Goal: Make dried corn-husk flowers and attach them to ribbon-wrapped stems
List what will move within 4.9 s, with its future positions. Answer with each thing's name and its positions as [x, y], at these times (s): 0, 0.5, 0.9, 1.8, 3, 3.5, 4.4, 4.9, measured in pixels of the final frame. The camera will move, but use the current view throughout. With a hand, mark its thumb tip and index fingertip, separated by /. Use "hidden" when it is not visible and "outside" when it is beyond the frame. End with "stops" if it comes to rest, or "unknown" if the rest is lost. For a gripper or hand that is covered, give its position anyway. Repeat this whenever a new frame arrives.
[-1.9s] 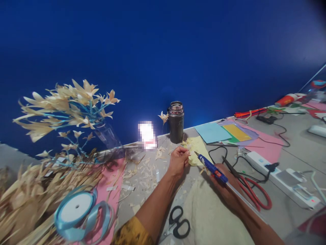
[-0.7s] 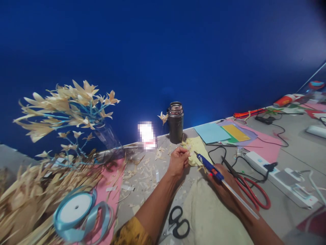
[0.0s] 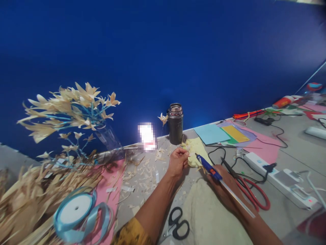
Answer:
blue hot glue gun: [209, 168] [205, 174] [207, 186] stops
small corn-husk flower: [188, 152] [191, 152] [191, 158] [191, 161] [174, 162] [154, 179] [167, 189] [167, 186]
left hand: [192, 152]/[185, 154] [192, 151]/[185, 152] [193, 156]/[185, 157] [194, 161]/[189, 161] [178, 167]/[175, 168] [156, 185]/[155, 186] [165, 195]/[162, 192] [167, 191]/[164, 189]
right hand: [208, 174]/[209, 176] [217, 178]/[206, 167] [198, 160]/[194, 160] [195, 156]/[194, 158] [190, 166]/[189, 168] [176, 181]/[175, 183] [173, 190]/[173, 192] [172, 190]/[173, 191]

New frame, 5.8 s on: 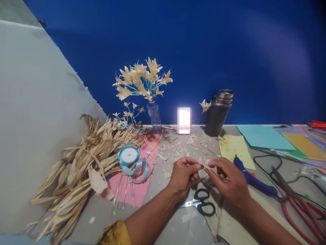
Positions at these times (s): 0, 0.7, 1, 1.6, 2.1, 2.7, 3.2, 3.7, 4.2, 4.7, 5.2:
small corn-husk flower: [204, 167] [216, 159] [215, 159] [206, 167] [204, 167] [202, 163] [202, 164] [204, 167] [210, 163] [208, 164] [208, 168]
left hand: [203, 166]/[197, 166] [195, 159]/[190, 167] [198, 160]/[194, 171] [206, 173]/[205, 173] [205, 171]/[202, 172] [204, 166]/[203, 173] [207, 169]/[203, 170] [210, 174]/[203, 172] [206, 169]/[202, 168] [202, 166]/[200, 170] [209, 175]/[206, 174]
right hand: [209, 168]/[209, 169] [218, 163]/[219, 166] [217, 164]/[218, 167] [211, 171]/[210, 173] [213, 169]/[210, 171] [209, 170]/[207, 173] [210, 169]/[208, 170] [211, 170]/[210, 172] [213, 166]/[213, 170] [213, 167]/[212, 170] [213, 169]/[212, 172]

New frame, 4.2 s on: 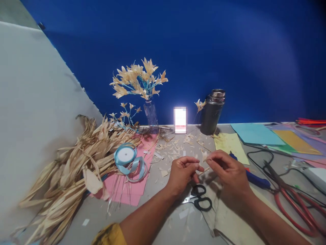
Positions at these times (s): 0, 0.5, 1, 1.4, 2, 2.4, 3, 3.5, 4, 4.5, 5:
small corn-husk flower: [205, 157] [203, 158] [203, 162] [201, 165] [196, 159] [194, 157] [197, 158] [199, 160] [200, 164] [199, 160] [205, 165]
left hand: [202, 164]/[198, 164] [197, 161]/[196, 166] [204, 168]/[201, 169] [204, 168]/[200, 169] [199, 164]/[194, 166] [197, 161]/[192, 165] [196, 160]/[194, 162] [200, 166]/[198, 167] [200, 168]/[198, 171] [202, 164]/[199, 166] [204, 169]/[203, 164]
right hand: [207, 160]/[208, 164] [208, 162]/[207, 164] [208, 163]/[207, 166] [207, 163]/[206, 164] [204, 163]/[203, 167] [204, 164]/[203, 167] [205, 164]/[204, 165] [205, 165]/[204, 167] [204, 168]/[201, 168] [206, 162]/[205, 165] [208, 160]/[208, 167]

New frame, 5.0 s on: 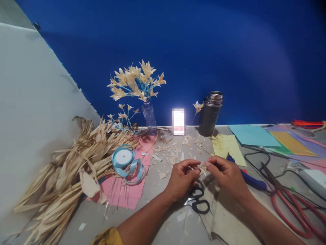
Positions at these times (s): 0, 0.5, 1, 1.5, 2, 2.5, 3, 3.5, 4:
small corn-husk flower: [202, 167] [191, 158] [171, 147] [177, 149] [186, 150] [186, 149] [190, 151] [187, 150] [194, 154]
corn-husk petal: hidden hidden [187, 139] [190, 154] [191, 160] [197, 159] [196, 160] [197, 162] [195, 167]
left hand: [202, 172]/[201, 166] [193, 163]/[191, 164] [173, 149]/[172, 152] [180, 151]/[177, 154] [190, 152]/[185, 154] [191, 153]/[187, 156] [195, 155]/[189, 157] [192, 154]/[187, 157] [195, 158]/[191, 159]
right hand: [206, 163]/[205, 170] [202, 150]/[203, 156] [187, 144]/[189, 141] [188, 151]/[188, 153] [196, 160]/[193, 160] [199, 160]/[200, 167] [198, 161]/[200, 164] [195, 163]/[198, 165] [197, 173]/[195, 163]

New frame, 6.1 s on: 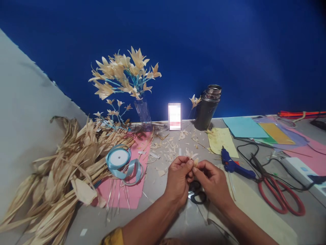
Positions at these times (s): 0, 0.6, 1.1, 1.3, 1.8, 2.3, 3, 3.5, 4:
small corn-husk flower: [191, 157] [186, 159] [180, 158] [176, 156] [167, 152] [173, 150] [176, 151] stops
corn-husk petal: [196, 163] [188, 165] [185, 164] [180, 160] [169, 155] [178, 154] [181, 156] stops
small black-handled scissors: [195, 194] [195, 194] [195, 194] [190, 194] [201, 181] [188, 176] [189, 176] [188, 176] [191, 176]
left hand: [196, 161]/[187, 162] [188, 164]/[182, 165] [183, 163]/[176, 164] [179, 160]/[173, 161] [168, 153]/[163, 155] [177, 155]/[170, 157] [180, 156]/[173, 158] stops
right hand: [192, 167]/[193, 174] [189, 165]/[192, 169] [187, 167]/[188, 170] [196, 186]/[192, 184] [205, 187]/[202, 184] [180, 186]/[181, 190] [180, 185]/[183, 193] [180, 185]/[184, 195] [183, 182]/[186, 193]

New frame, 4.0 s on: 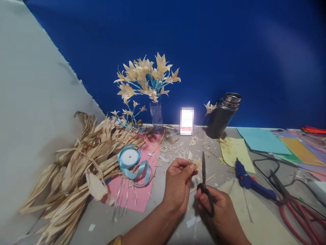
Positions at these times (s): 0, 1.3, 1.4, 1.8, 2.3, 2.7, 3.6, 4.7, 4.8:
blue hot glue gun: [249, 182] [249, 182] [249, 182] [249, 182] [249, 182] [249, 182] [249, 182] [245, 173] [248, 173]
small corn-husk flower: [193, 159] [194, 166] [193, 166] [191, 165] [196, 166] [195, 164] [217, 170] [220, 146] [220, 145]
corn-husk petal: [198, 165] [196, 170] [196, 169] [194, 168] [199, 168] [203, 172] [220, 182] [221, 152] [221, 151]
left hand: [197, 165]/[188, 166] [197, 170]/[189, 168] [197, 169]/[188, 168] [195, 169]/[187, 168] [200, 171]/[191, 170] [201, 168]/[193, 170] [225, 177]/[211, 174] [225, 145]/[216, 146] [224, 145]/[215, 145]
right hand: [196, 192]/[198, 204] [210, 196]/[206, 188] [211, 197]/[208, 193] [208, 196]/[207, 194] [198, 172]/[200, 173] [204, 177]/[207, 181] [222, 183]/[225, 189] [253, 183]/[247, 171] [255, 183]/[250, 171]

